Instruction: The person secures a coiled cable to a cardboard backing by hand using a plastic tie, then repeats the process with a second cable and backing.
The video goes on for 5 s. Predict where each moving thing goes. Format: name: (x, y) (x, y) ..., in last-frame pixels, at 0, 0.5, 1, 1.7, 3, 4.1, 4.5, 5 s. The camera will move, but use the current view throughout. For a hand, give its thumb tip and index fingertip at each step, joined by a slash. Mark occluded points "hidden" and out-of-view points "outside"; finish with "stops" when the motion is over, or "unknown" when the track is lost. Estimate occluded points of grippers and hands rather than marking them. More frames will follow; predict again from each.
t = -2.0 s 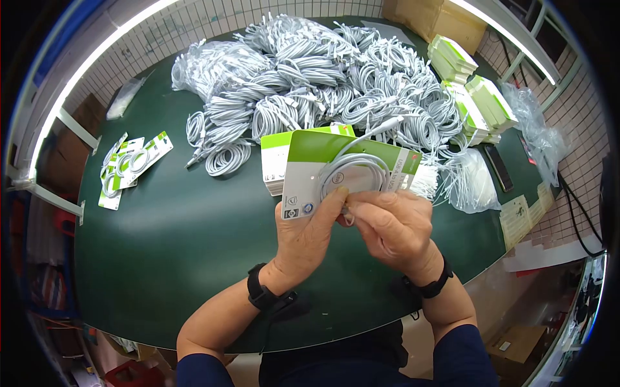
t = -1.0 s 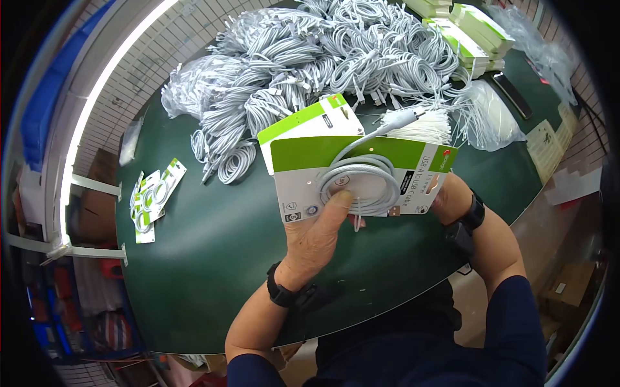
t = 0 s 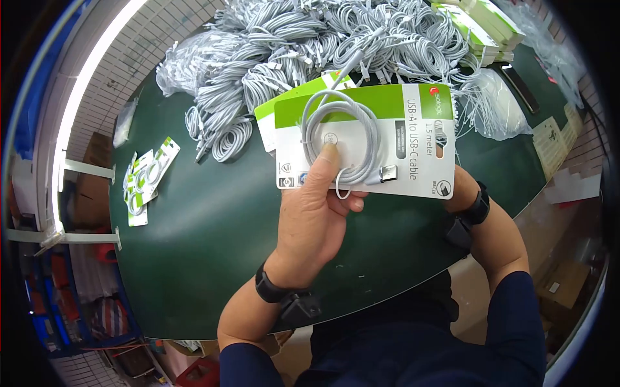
green and white backing card: (362, 139) (366, 148) (376, 162) (364, 242) (359, 180) (341, 173) (346, 170) (366, 169)
coiled white USB cable: (341, 139) (344, 140) (370, 165) (422, 270) (339, 188) (340, 177) (345, 177) (344, 186)
white plastic tie: (340, 184) (336, 183) (344, 188) (355, 196) hidden (330, 153) (336, 149) (337, 156)
left hand: (327, 144)/(337, 135) (323, 146)/(340, 140) (359, 171)/(355, 144) (371, 235)/(350, 222) (328, 192)/(325, 154) (320, 181)/(324, 169) (323, 178)/(329, 165) (325, 186)/(330, 176)
right hand: (374, 181)/(359, 143) (407, 171)/(377, 144) (391, 146)/(368, 143) (357, 158)/(360, 162) (365, 181)/(357, 158) (352, 170)/(359, 155) (352, 168)/(365, 154) (401, 113)/(402, 106)

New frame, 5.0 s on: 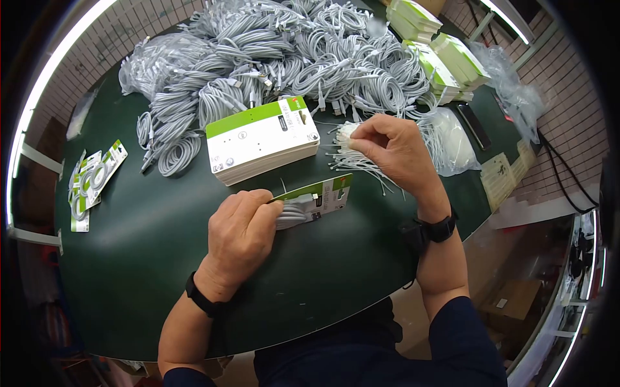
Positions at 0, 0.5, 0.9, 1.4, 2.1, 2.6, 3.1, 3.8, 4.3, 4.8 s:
green and white backing card: (312, 200) (328, 217) (327, 216) (341, 229) (339, 231) (339, 231) (339, 228) (336, 224) (330, 224) (307, 231)
coiled white USB cable: (289, 216) (308, 229) (309, 227) (319, 240) (322, 243) (322, 242) (321, 241) (320, 240) (312, 239) (302, 232)
white plastic tie: (284, 186) (301, 200) (301, 199) (313, 207) hidden hidden hidden hidden hidden hidden
white plastic tie: hidden hidden hidden (356, 114) (317, 195) (316, 199) (316, 218) (327, 253) (323, 200) (286, 176)
left hand: (269, 214)/(275, 206) (285, 227)/(292, 221) (285, 227)/(293, 219) (301, 238)/(304, 233) (304, 241)/(308, 236) (303, 241)/(307, 236) (301, 241)/(305, 236) (305, 238)/(305, 234) (297, 234)/(300, 226) (289, 223)/(290, 208)
right hand: (353, 147)/(355, 140) (348, 169)/(353, 165) (346, 150)/(347, 147) (359, 129)/(358, 118) (315, 163)/(318, 170) (311, 171)/(317, 178) (304, 193)/(312, 198) (311, 207)/(312, 207) (323, 172)/(316, 170) (310, 225)/(297, 195)

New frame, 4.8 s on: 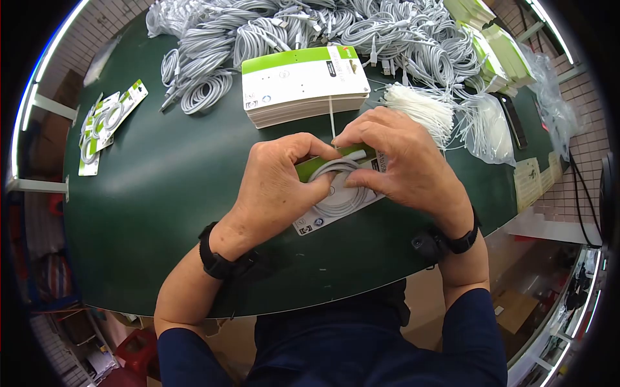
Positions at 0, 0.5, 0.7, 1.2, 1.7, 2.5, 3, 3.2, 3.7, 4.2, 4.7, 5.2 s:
green and white backing card: (347, 188) (351, 191) (350, 189) (352, 187) (353, 183) (349, 184) (347, 185) (349, 187) (349, 187) (351, 191) (352, 193) (356, 199)
white plastic tie: (332, 122) (348, 124) (351, 126) (356, 116) (370, 108) (353, 131) (354, 139) (358, 139) (347, 138) (356, 132) (364, 132) (356, 128)
left hand: (327, 176)/(330, 159) (332, 176)/(338, 163) (331, 172)/(336, 160) (344, 165)/(342, 151) (343, 165)/(345, 152) (338, 164)/(336, 154) (333, 164)/(338, 152) (331, 165)/(338, 154) (329, 170)/(336, 160) (333, 171)/(339, 162) (334, 172)/(337, 163) (338, 179)/(345, 169)
right hand: (351, 181)/(343, 144) (348, 175)/(341, 129) (349, 171)/(339, 119) (357, 171)/(341, 132) (351, 171)/(337, 129) (354, 141)/(369, 134) (349, 171)/(342, 145) (351, 169)/(343, 144) (347, 150)/(351, 144) (345, 147)/(348, 143) (345, 146)/(358, 141) (340, 140)/(354, 136)

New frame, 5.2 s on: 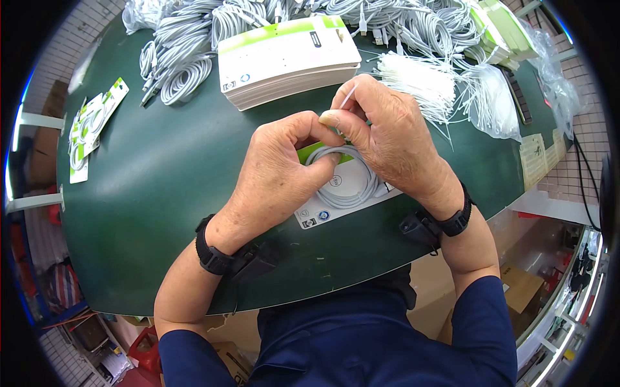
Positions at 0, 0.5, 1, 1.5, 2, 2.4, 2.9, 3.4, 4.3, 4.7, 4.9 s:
green and white backing card: (351, 180) (355, 184) (348, 179) (344, 173) (341, 168) (335, 165) (328, 163) (327, 164) (327, 166) stops
coiled white USB cable: (343, 177) (346, 181) (340, 177) (333, 172) (330, 168) (324, 165) (316, 164) (316, 165) stops
white plastic tie: (345, 101) (346, 98) (345, 133) (339, 139) (331, 114) (335, 123) (332, 136) (332, 136) (332, 135) (326, 136) (322, 140)
left hand: (330, 160)/(336, 148) (333, 162)/(341, 152) (326, 158)/(328, 146) (327, 152)/(324, 144) (321, 149)/(320, 140) (310, 145)/(312, 136) (302, 145)/(305, 132) (302, 145)/(307, 134) stops
right hand: (328, 115)/(343, 109) (324, 111)/(345, 104) (332, 128)/(329, 119) (360, 169)/(337, 158) (349, 141)/(334, 130) (346, 141)/(333, 137) (345, 171)/(344, 170) (346, 166)/(346, 168) (339, 159)/(347, 165) (339, 165)/(337, 164) (337, 172)/(331, 167)

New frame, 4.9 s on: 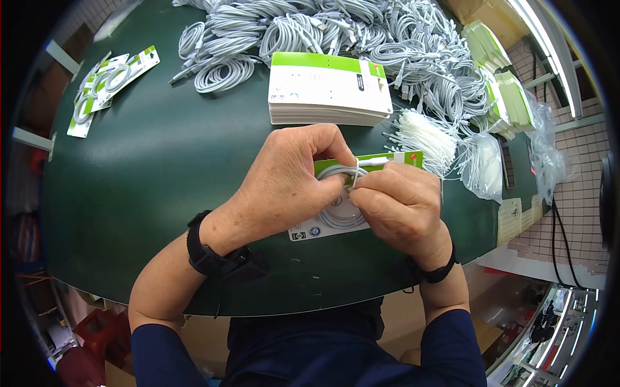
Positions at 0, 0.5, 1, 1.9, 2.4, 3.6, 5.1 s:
green and white backing card: (349, 199) (364, 196) (384, 201) (381, 225) (377, 222) (355, 120) (361, 136)
coiled white USB cable: (343, 197) (347, 197) (361, 205) (359, 226) (361, 223) (337, 144) (351, 157)
white plastic tie: hidden hidden hidden hidden hidden (323, 170) (341, 186)
white plastic tie: (356, 174) (353, 182) (357, 185) (365, 180) (369, 178) hidden hidden
left hand: (334, 177)/(343, 167) (331, 179)/(363, 165) (344, 186)/(376, 168) (345, 205)/(380, 198) (342, 211)/(379, 203) (330, 129)/(326, 110) (338, 131)/(336, 120)
right hand: (359, 203)/(360, 198) (391, 181)/(397, 183) (428, 190)/(370, 157) (367, 192)/(367, 178) (382, 166)/(383, 167) (411, 143)/(390, 117) (374, 151)/(361, 134)

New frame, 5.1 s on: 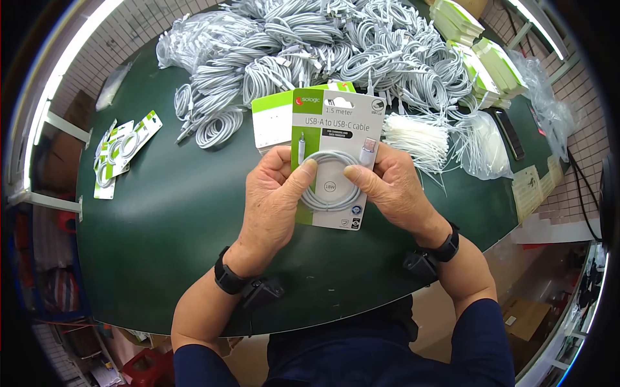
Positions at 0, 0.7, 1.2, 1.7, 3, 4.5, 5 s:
green and white backing card: (334, 159) (343, 158) (375, 139) (365, 153) (313, 152) (328, 157) (323, 168)
coiled white USB cable: (330, 180) (345, 189) (370, 156) (362, 173) (325, 160) (335, 168) (329, 182)
white plastic tie: (326, 207) (351, 194) (369, 184) hidden hidden hidden hidden
left hand: (311, 161)/(311, 150) (347, 167)/(348, 149) (354, 199)/(365, 166) (349, 208)/(365, 207) (313, 168)/(287, 116) (316, 168)/(303, 146) (319, 183)/(310, 158)
right hand: (347, 170)/(336, 156) (358, 156)/(344, 140) (394, 120)/(382, 115) (371, 140)/(368, 132) (392, 142)/(394, 96) (369, 156)/(374, 138) (395, 152)/(403, 145)

